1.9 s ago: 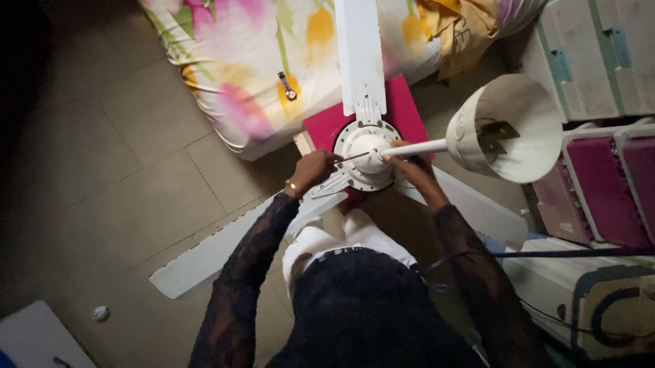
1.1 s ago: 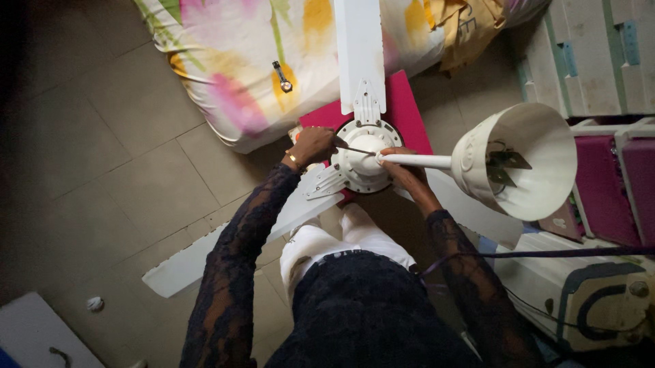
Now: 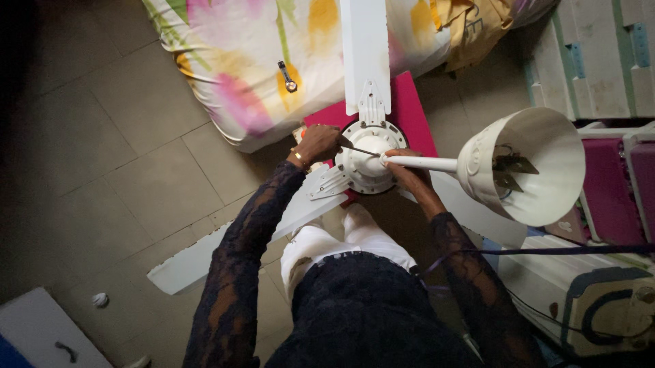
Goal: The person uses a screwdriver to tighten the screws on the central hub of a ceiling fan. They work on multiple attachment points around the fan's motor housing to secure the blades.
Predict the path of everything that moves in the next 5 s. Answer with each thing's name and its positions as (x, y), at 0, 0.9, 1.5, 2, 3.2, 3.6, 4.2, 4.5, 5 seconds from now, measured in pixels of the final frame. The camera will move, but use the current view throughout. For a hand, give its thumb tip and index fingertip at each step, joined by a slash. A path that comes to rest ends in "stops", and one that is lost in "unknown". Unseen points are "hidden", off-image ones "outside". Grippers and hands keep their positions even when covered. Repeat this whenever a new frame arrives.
left hand: (340, 149)/(352, 147) (339, 148)/(350, 146) (338, 148)/(350, 146) (340, 143)/(352, 146) (356, 148)/(345, 145) (350, 154)/(346, 160) (347, 146)/(347, 149) stops

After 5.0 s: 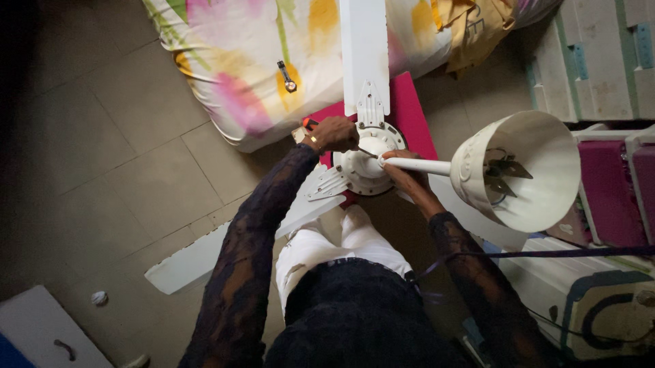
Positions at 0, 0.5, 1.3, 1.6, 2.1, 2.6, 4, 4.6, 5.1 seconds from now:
orange and black screwdriver: (342, 141) (346, 132) (345, 141) (345, 141) (345, 137) (327, 150) (357, 168) (355, 149) (366, 146)
left hand: (354, 145)/(353, 145) (358, 137)/(356, 141) (356, 151)/(349, 156) (350, 153)/(350, 146) (355, 145)/(357, 147) (344, 152)/(342, 151) (329, 322)/(312, 304) (180, 204)/(193, 211) (335, 166)/(330, 157)
right hand: (384, 166)/(384, 160) (385, 166)/(384, 158) (383, 166)/(384, 159) (385, 167)/(383, 160) (385, 168)/(384, 160) (386, 170)/(384, 161) (364, 187)/(359, 171) (357, 165)/(358, 154) (367, 151)/(369, 136)

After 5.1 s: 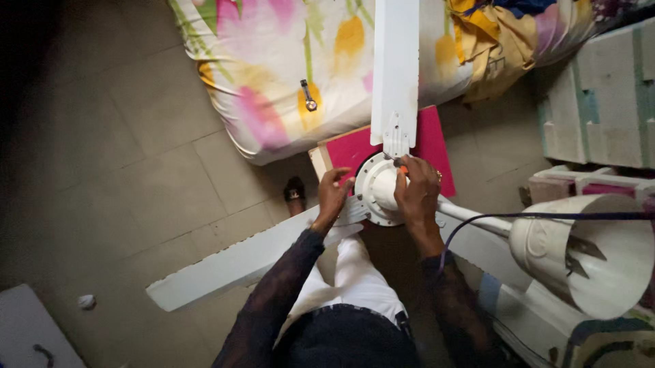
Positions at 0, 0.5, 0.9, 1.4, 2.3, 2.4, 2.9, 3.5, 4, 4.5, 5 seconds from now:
orange and black screwdriver: (401, 168) (398, 158) (403, 159) (399, 159) (388, 161) (389, 161) (390, 163) (387, 164) stops
left hand: (353, 181)/(347, 172) (366, 174)/(360, 161) (365, 172)/(359, 160) (365, 171)/(360, 159) (366, 164)/(365, 158) stops
right hand: (402, 173)/(405, 159) (405, 173)/(403, 161) (407, 165)/(409, 154) (401, 164)/(404, 157) (391, 167)/(394, 159) (392, 167)/(395, 159) (394, 169)/(396, 161) (385, 172)/(384, 161) (389, 173)/(382, 164) (395, 178)/(381, 165) (385, 167)/(385, 154)

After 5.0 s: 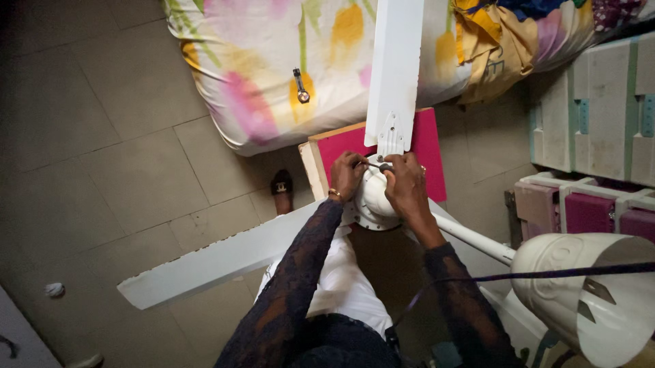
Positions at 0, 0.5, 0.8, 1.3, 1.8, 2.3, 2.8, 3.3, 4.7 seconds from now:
right hand: (387, 172)/(387, 159) (389, 174)/(379, 166) (382, 172)/(383, 152) (384, 172)/(376, 163) (377, 162)/(386, 159) (387, 172)/(377, 164) (377, 164)/(376, 158) (375, 172)/(376, 151) (385, 176)/(371, 169)

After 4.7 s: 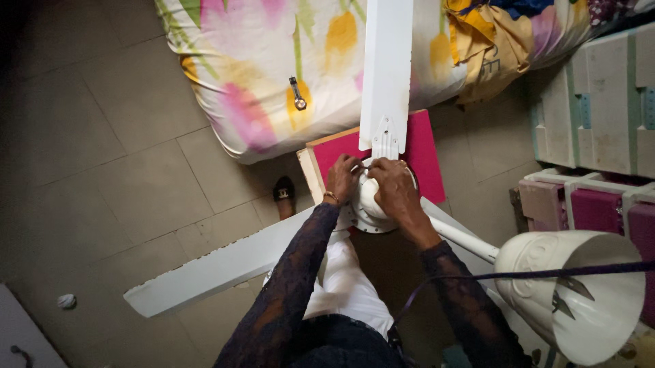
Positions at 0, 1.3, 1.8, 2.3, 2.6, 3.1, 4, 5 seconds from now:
orange and black screwdriver: (376, 170) (378, 166) (374, 166) (371, 165) (378, 165) (391, 215) (455, 270) (473, 259)
left hand: (362, 167)/(361, 166) (360, 168)/(359, 164) (363, 167)/(359, 162) (363, 166)/(359, 162) (361, 168)/(360, 161) (352, 179)/(346, 165) (392, 270)/(384, 258) (422, 231)/(407, 219)
right hand: (384, 183)/(369, 176) (380, 168)/(380, 163) (383, 180)/(371, 168) (380, 179)/(367, 168) (389, 178)/(376, 165) (405, 226)/(397, 216) (460, 270)/(460, 254) (478, 259)/(470, 249)

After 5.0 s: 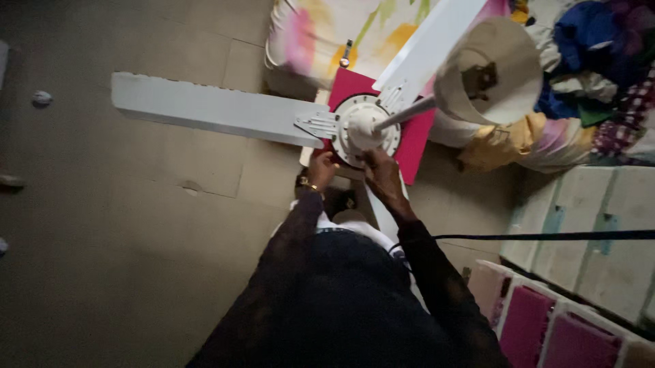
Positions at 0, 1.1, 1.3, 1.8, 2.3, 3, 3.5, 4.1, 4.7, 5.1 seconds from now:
orange and black screwdriver: (361, 163) (364, 154) (365, 155) (362, 152) (357, 152) (347, 153) (346, 149) (353, 154) hidden hidden
left hand: (339, 163)/(332, 152) (348, 155)/(351, 156) (350, 156)/(353, 157) (351, 151)/(353, 154) (350, 146)/(355, 151) (349, 150)/(354, 154) (346, 148)/(352, 154) (346, 145)/(347, 149) (336, 144)/(338, 147) (336, 143)/(335, 146)
right hand: (365, 163)/(363, 154) (367, 155)/(365, 147) (368, 156)/(364, 147) (368, 156)/(362, 146) (366, 160)/(353, 147) (352, 162)/(352, 149) (353, 159)/(347, 141) (355, 159)/(356, 149) (346, 167)/(338, 145) (345, 159)/(345, 144)

